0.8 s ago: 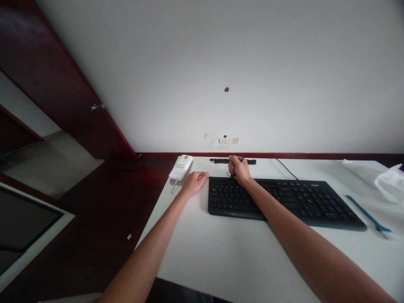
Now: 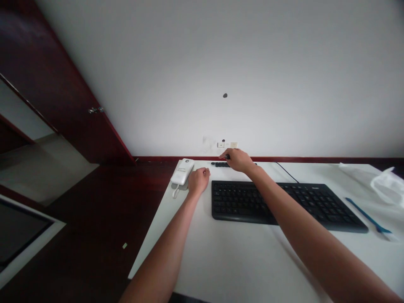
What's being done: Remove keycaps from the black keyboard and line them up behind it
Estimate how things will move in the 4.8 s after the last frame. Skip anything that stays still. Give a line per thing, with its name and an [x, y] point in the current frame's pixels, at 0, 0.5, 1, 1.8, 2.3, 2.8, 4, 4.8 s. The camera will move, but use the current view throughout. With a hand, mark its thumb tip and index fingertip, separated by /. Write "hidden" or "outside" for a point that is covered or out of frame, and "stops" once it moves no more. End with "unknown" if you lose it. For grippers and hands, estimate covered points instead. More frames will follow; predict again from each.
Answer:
small black screwdriver: [228, 157] [225, 163] [226, 165] [225, 165] [222, 178] stops
black keycap: hidden hidden [220, 172] [221, 171] [219, 185] [219, 187] hidden hidden
right hand: [230, 160]/[220, 158] [228, 165]/[218, 163] [227, 167]/[219, 169] [225, 173]/[221, 171] [226, 189]/[225, 187] [224, 190]/[224, 188] [223, 186]/[224, 188] [223, 190]/[221, 188]

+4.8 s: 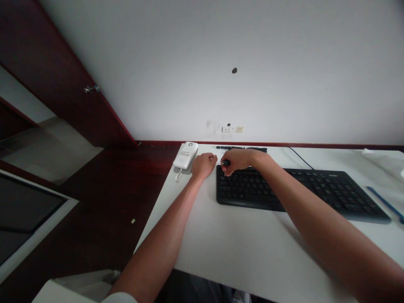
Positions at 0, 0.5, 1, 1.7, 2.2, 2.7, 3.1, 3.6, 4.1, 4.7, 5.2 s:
small black screwdriver: [227, 162] [227, 160] [225, 147] [232, 164] [235, 151] [230, 155] [232, 154] [231, 156] [242, 145] [238, 153] [238, 153]
right hand: [228, 175]/[227, 173] [229, 172]/[229, 172] [215, 157]/[220, 157] [228, 140]/[243, 149] [219, 150]/[232, 159] [215, 154]/[226, 165] [218, 155]/[229, 164] [217, 156]/[226, 167] [228, 141]/[238, 151] [235, 156]/[229, 152] [236, 159]/[234, 158]

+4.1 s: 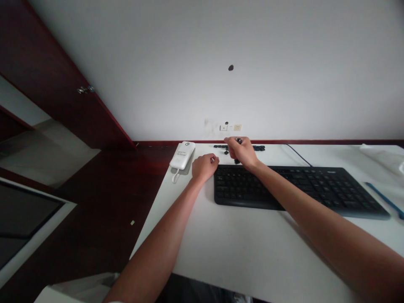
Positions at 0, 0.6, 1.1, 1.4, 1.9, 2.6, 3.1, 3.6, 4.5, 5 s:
small black screwdriver: [239, 143] [236, 151] [236, 152] [235, 153] [236, 152] [237, 153] [233, 161] [231, 162] [230, 160] [238, 148]
black keycap: [226, 152] [227, 153] [228, 159] [229, 160] [229, 158] [228, 165] [229, 172] hidden hidden hidden
right hand: [225, 140]/[236, 150] [233, 154]/[227, 151] [234, 158]/[232, 157] [233, 160]/[227, 155] [232, 159]/[229, 157] [232, 167]/[230, 166] [232, 173]/[232, 172] [232, 175]/[232, 173] [226, 172]/[227, 168] [220, 147]/[236, 156]

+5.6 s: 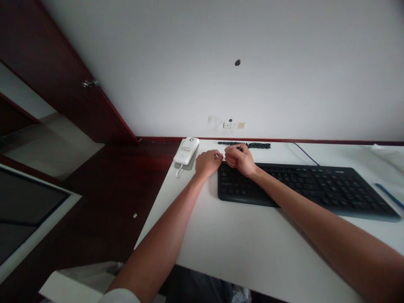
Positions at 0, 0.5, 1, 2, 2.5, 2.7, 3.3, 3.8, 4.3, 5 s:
black keycap: hidden hidden hidden hidden [233, 147] [233, 148] [229, 157] [228, 158] [223, 159] [229, 158]
left hand: [220, 155]/[220, 159] [222, 155]/[221, 159] [221, 155]/[220, 159] [222, 155]/[221, 158] [222, 155]/[221, 158] [221, 155]/[221, 159] [221, 155]/[221, 159] [218, 152]/[220, 152] [219, 155]/[224, 150] [221, 154]/[224, 151]
right hand: [225, 150]/[238, 159] [226, 150]/[239, 161] [225, 153]/[237, 162] [242, 149]/[234, 144] [241, 151]/[234, 149] [242, 150]/[233, 148] [235, 153]/[232, 152] [230, 157]/[225, 154] [232, 159]/[224, 160] [229, 154]/[229, 158]

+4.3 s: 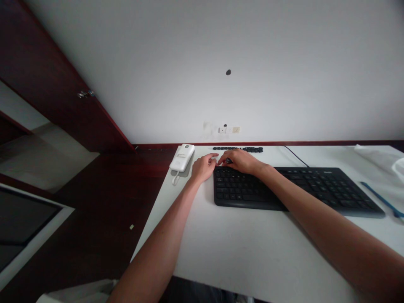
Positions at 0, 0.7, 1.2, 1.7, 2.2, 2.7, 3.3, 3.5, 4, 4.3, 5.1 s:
small black screwdriver: [229, 160] [231, 156] [237, 148] [236, 149] [243, 154] [240, 166] [239, 167] [240, 168] [248, 165] [238, 163] [239, 156]
black keycap: [218, 164] [223, 163] [224, 155] [222, 158] [232, 163] [235, 174] hidden hidden hidden hidden hidden
left hand: [214, 160]/[218, 156] [215, 160]/[219, 157] [222, 158]/[222, 154] [224, 158]/[221, 156] [213, 158]/[216, 157] [214, 160]/[217, 159] [215, 158]/[217, 158] [215, 159]/[217, 158] stops
right hand: [226, 165]/[219, 165] [224, 160]/[224, 163] [225, 154]/[224, 156] [224, 157]/[223, 156] [233, 165]/[230, 161] [237, 175]/[232, 173] [237, 175]/[232, 174] [238, 178]/[232, 174] [237, 139]/[253, 152] [232, 138]/[247, 149] [222, 153]/[237, 163]

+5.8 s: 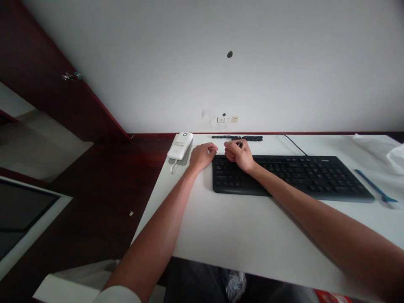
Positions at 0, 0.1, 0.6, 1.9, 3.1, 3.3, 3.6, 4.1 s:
small black screwdriver: [240, 145] [240, 145] [236, 140] [242, 145] [255, 158] [251, 160] stops
black keycap: hidden hidden hidden [234, 149] [240, 160] [238, 163] stops
right hand: [224, 142]/[237, 153] [223, 143]/[237, 155] [221, 140]/[236, 147] [235, 148]/[235, 148] [245, 159]/[241, 159] [242, 162]/[238, 161] stops

